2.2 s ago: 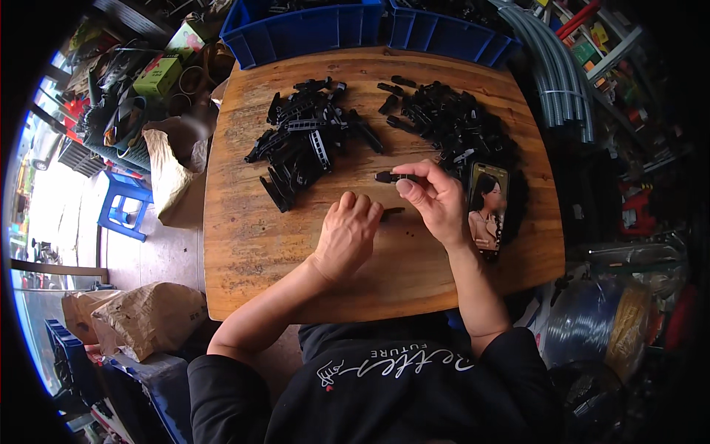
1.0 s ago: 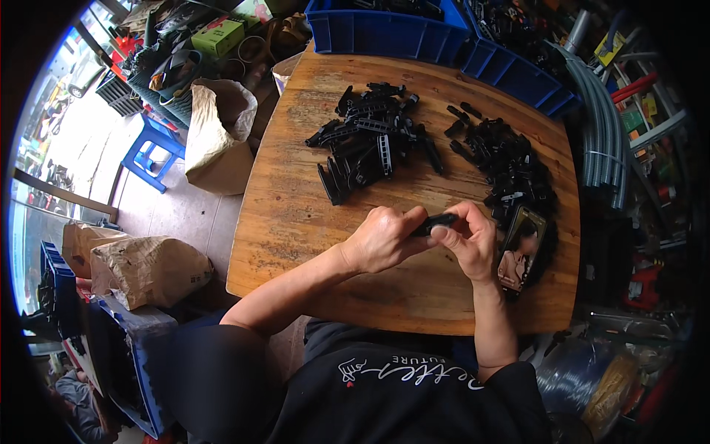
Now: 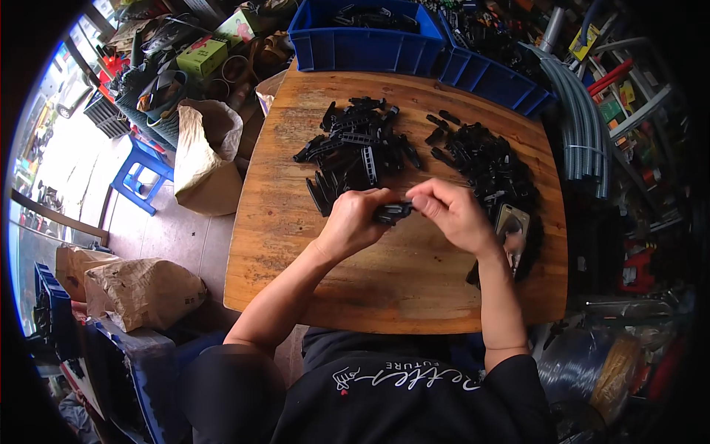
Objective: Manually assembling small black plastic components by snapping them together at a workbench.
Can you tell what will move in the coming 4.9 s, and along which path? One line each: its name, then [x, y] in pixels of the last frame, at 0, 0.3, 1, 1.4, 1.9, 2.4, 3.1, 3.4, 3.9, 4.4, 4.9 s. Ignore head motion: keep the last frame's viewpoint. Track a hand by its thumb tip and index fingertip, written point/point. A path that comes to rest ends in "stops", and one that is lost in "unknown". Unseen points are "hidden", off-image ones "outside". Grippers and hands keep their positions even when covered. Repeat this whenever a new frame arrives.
bunch of black plastic clip parts: [390, 212] [380, 178] [411, 213] [415, 221] [411, 226] [380, 186] [396, 202] [388, 196] [387, 194] [386, 191] [394, 201]
small black plastic clip lever: [442, 157] [445, 161] [432, 210] [434, 215] hidden hidden hidden hidden hidden hidden hidden
small black plastic clip lever: hidden hidden hidden hidden hidden hidden hidden hidden [440, 200] [430, 216] [426, 219]
left hand: [396, 222]/[399, 197] [394, 194]/[395, 185] [415, 227]/[416, 205] [423, 235]/[417, 213] [420, 239]/[415, 219] [400, 201]/[408, 183] [401, 220]/[403, 206] [396, 215]/[401, 196] [397, 215]/[403, 204] [395, 210]/[402, 201] [403, 222]/[404, 216]
right hand: [417, 202]/[415, 197] [451, 163]/[455, 157] [433, 219]/[436, 203] [429, 226]/[436, 202] [428, 228]/[437, 221] [421, 161]/[428, 148] [456, 176]/[459, 160] [436, 194]/[437, 191] [441, 204]/[444, 190] [436, 218]/[441, 213] [428, 227]/[431, 216]

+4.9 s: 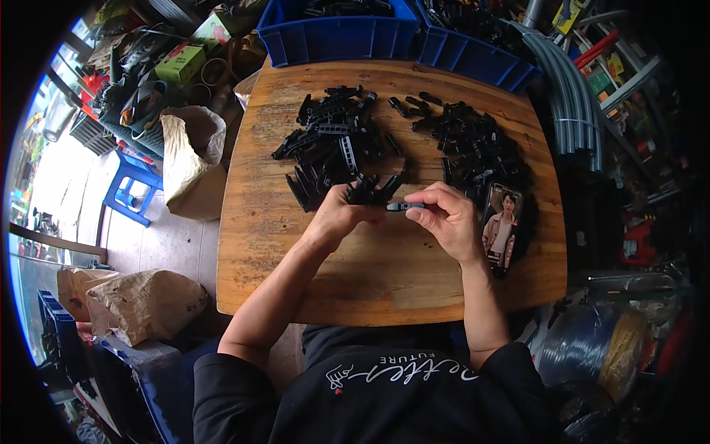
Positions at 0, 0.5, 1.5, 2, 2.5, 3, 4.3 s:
bunch of black plastic clip parts: [372, 191] [389, 212] [382, 208] [390, 216] [387, 213] [353, 137] hidden
left hand: [382, 211]/[383, 206] [394, 224]/[392, 201] [394, 223]/[388, 201] [402, 233]/[395, 213] [395, 231]/[389, 216] [360, 144]/[360, 133] [373, 158]/[377, 150]
right hand: [407, 214]/[410, 203] [407, 216]/[416, 201] [401, 211]/[419, 175] [409, 219]/[418, 211] [404, 228]/[408, 212] [434, 192]/[447, 167] [431, 199]/[430, 187]

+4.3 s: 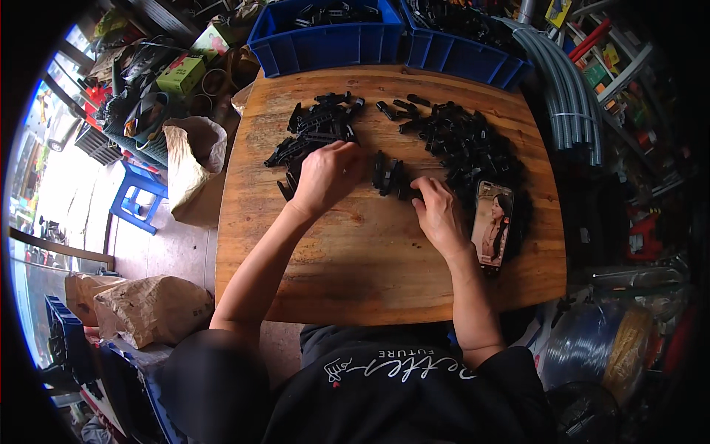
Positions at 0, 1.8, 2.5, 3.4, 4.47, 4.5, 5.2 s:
small black plastic clip lever: [370, 173] [370, 173] [370, 173] [370, 173] [351, 204] [350, 202] hidden
bunch of black plastic clip parts: [388, 176] [378, 209] [385, 213] [366, 221] [364, 198] [366, 199] [372, 210]
left hand: [357, 162]/[361, 154] [389, 231]/[382, 209] [388, 231]/[377, 219] [361, 219]/[372, 193] [371, 212]/[370, 208] [375, 214]/[371, 211] [382, 225]/[375, 212]
right hand: [419, 200]/[416, 187] [389, 215]/[395, 201] [387, 221]/[394, 201] [384, 239]/[386, 221] [391, 205]/[392, 197] [388, 206]/[390, 198] [382, 214]/[390, 196]

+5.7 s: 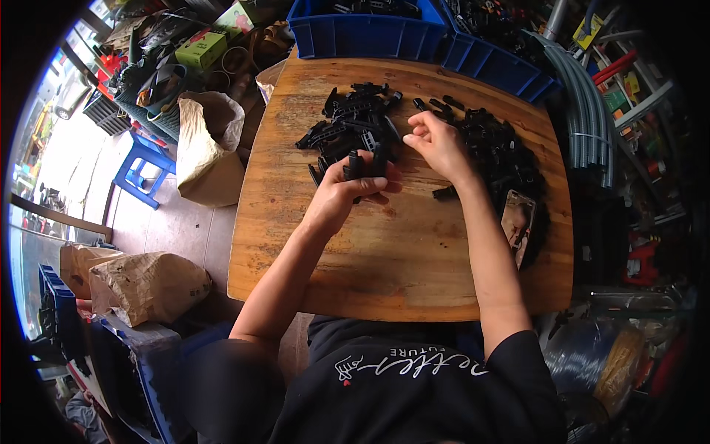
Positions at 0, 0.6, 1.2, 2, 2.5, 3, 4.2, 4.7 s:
bunch of black plastic clip parts: [365, 165] [386, 189] [399, 194] [407, 204] [409, 206] [387, 193] hidden hidden
small black plastic clip lever: [445, 193] [438, 194] [418, 204] [428, 204] hidden hidden hidden hidden
long curved black plastic piece: hidden hidden hidden hidden hidden hidden [390, 207] [400, 222]
small black plastic clip lever: hidden hidden hidden hidden hidden hidden [404, 109] [431, 183]
left hand: [384, 185]/[387, 167] [396, 209]/[396, 193] [399, 209]/[398, 195] [416, 222]/[409, 202] [419, 223]/[408, 208] [414, 209]/[408, 200] [378, 185]/[384, 188] [397, 224]/[409, 207]
right hand: [403, 140]/[410, 130] [438, 199]/[432, 182] [426, 202]/[431, 188] [423, 214]/[430, 180] [422, 210]/[428, 197] [419, 194]/[434, 199] [414, 115]/[414, 117] [434, 188]/[440, 179]

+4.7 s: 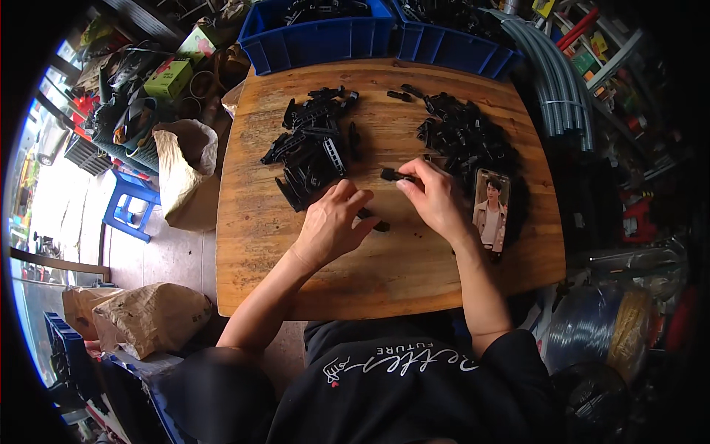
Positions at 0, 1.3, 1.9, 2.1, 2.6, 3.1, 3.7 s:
long curved black plastic piece: [373, 220] [369, 190] [372, 196] [378, 201] [386, 199] [390, 208] [334, 179]
small black plastic clip lever: [397, 175] [392, 203] [389, 208] [389, 207] [394, 206] [399, 207] hidden
left hand: [369, 221]/[379, 203] [360, 207]/[360, 189] [365, 217]/[372, 203] [372, 212]/[374, 196] [396, 221]/[371, 212] [396, 226]/[377, 222] [355, 187]/[347, 178]
right hand: [401, 180]/[406, 171] [401, 206]/[399, 197] [398, 214]/[397, 201] [397, 216]/[397, 203] [395, 212]/[394, 197] [397, 212]/[396, 192] [355, 147]/[363, 131]

